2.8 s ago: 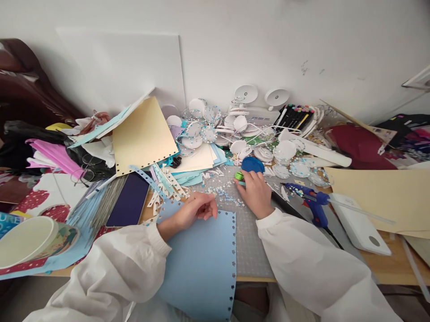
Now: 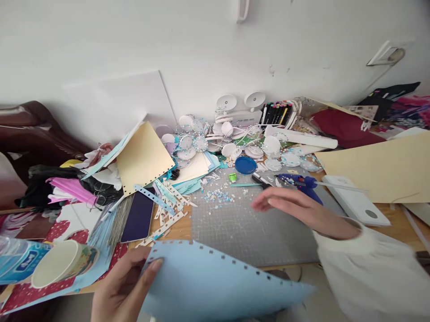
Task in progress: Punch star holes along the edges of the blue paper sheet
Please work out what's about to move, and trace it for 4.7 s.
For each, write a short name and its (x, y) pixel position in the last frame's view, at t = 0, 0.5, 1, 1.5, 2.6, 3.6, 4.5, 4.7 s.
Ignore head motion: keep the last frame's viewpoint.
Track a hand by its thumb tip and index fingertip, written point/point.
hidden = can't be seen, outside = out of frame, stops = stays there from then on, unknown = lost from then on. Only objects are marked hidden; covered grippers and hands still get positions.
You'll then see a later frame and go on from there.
blue paper sheet: (215, 284) (230, 259) (228, 254) (235, 265) (237, 270) stops
left hand: (164, 257)/(158, 252) (190, 228)/(185, 227) (203, 219)/(207, 219) (214, 219)/(220, 217) (202, 233)/(215, 228) (212, 245)/(216, 226) stops
right hand: (268, 202)/(255, 205) (271, 234)/(258, 215) (262, 239)/(267, 241) (234, 219)/(231, 220) (239, 221)/(235, 229) (234, 228)/(227, 235) (248, 235)/(233, 231) (258, 232)/(243, 228)

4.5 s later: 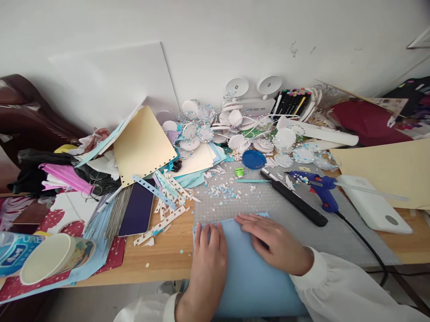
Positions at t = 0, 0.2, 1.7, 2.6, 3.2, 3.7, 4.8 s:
blue paper sheet: (242, 268) (244, 269) (236, 269) (225, 269) (218, 268) stops
black utility knife: (297, 200) (297, 200) (297, 200) (292, 196) (305, 201) (292, 257) (285, 235)
left hand: (214, 244)/(220, 225) (212, 245)/(219, 224) (214, 241)/(209, 215) (241, 259)/(240, 226) (235, 256)/(234, 224) stops
right hand: (255, 235)/(238, 230) (265, 231)/(249, 227) (278, 244)/(263, 240) (296, 213)/(289, 205) (311, 212)/(306, 196) (319, 270)/(294, 248) (303, 241)/(282, 229)

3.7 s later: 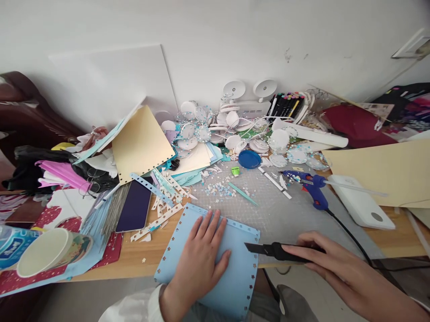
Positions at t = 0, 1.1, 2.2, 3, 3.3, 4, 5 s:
black utility knife: (284, 251) (278, 232) (279, 229) (264, 226) (272, 226) (266, 220) (254, 222)
right hand: (308, 263)/(285, 243) (295, 237)/(275, 226) (297, 233)/(276, 226) (283, 228)/(261, 223) (289, 229)/(268, 223) (281, 223)/(259, 220) (270, 223)/(246, 221)

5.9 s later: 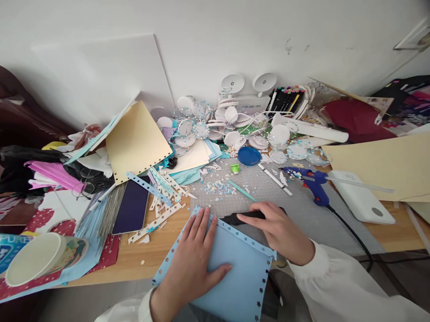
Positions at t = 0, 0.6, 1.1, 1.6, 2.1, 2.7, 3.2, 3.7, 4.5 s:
blue paper sheet: (218, 267) (218, 268) (217, 267) (217, 267) (215, 269) (215, 269) (217, 257) (221, 254) (211, 289)
small green star punch: (235, 168) (235, 168) (235, 168) (235, 168) (235, 168) (235, 168) (235, 168) (235, 168) (230, 161)
black utility knife: (245, 217) (233, 212) (228, 205) (243, 191) (272, 187) (281, 193) stops
blue punched paper strip: hidden hidden hidden (242, 237) (250, 275) (198, 198) (173, 181) stops
left hand: (231, 267)/(221, 219) (228, 262)/(215, 216) (230, 264)/(214, 215) (230, 266)/(214, 217) (216, 250)/(219, 235) (172, 214)/(171, 212) (156, 164)/(145, 153) (203, 210)/(199, 210) (161, 263)/(158, 269)
right hand: (261, 218)/(237, 216) (252, 214)/(228, 212) (242, 210)/(219, 204) (260, 201)/(242, 190) (285, 197)/(275, 186) (237, 239)/(232, 223) (238, 234)/(232, 225) (245, 227)/(239, 226) (232, 166)/(228, 164)

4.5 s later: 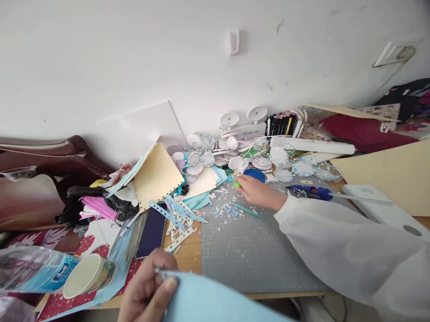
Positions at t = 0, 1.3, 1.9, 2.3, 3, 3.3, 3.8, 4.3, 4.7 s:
blue paper sheet: (215, 301) (243, 258) (246, 261) (244, 260) (243, 261) (244, 261) (243, 260) (246, 266) (245, 265)
small green star punch: (236, 184) (227, 205) (222, 219) (222, 220) (224, 222) (224, 223) (224, 221) (226, 223) (224, 225)
left hand: (173, 270)/(173, 281) (218, 234)/(208, 242) (218, 231)/(202, 240) (218, 226)/(205, 238) (216, 228)/(214, 236) (216, 229)/(212, 238) (216, 226)/(216, 228) (233, 236)/(219, 227) (231, 238)/(218, 229)
right hand: (238, 188)/(235, 187) (228, 211)/(226, 201) (222, 227)/(218, 215) (223, 228)/(218, 217) (222, 236)/(219, 220) (223, 237)/(219, 223) (223, 228)/(221, 221) (224, 231)/(225, 224) (227, 229)/(224, 227)

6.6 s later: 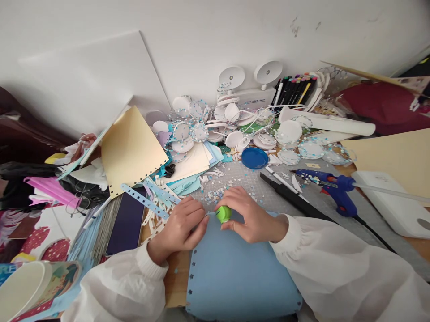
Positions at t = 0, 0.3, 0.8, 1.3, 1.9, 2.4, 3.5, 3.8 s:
blue paper sheet: (239, 267) (241, 268) (240, 268) (237, 268) (236, 269) (236, 270) (228, 275) (227, 272)
small green star punch: (224, 214) (219, 220) (219, 223) (221, 215) (224, 210) (222, 213) stops
left hand: (206, 219)/(204, 228) (227, 243)/(213, 220) (227, 240)/(213, 224) (214, 216)/(213, 216) (207, 212)/(205, 222) (221, 225)/(217, 209) (225, 233)/(215, 214) (209, 213)/(210, 216)
right hand: (218, 224)/(219, 215) (219, 227)/(219, 222) (221, 227)/(220, 227) (216, 226)/(216, 215) (219, 221)/(217, 208) (220, 219)/(220, 215) (221, 220)/(216, 217) (218, 224)/(216, 212)

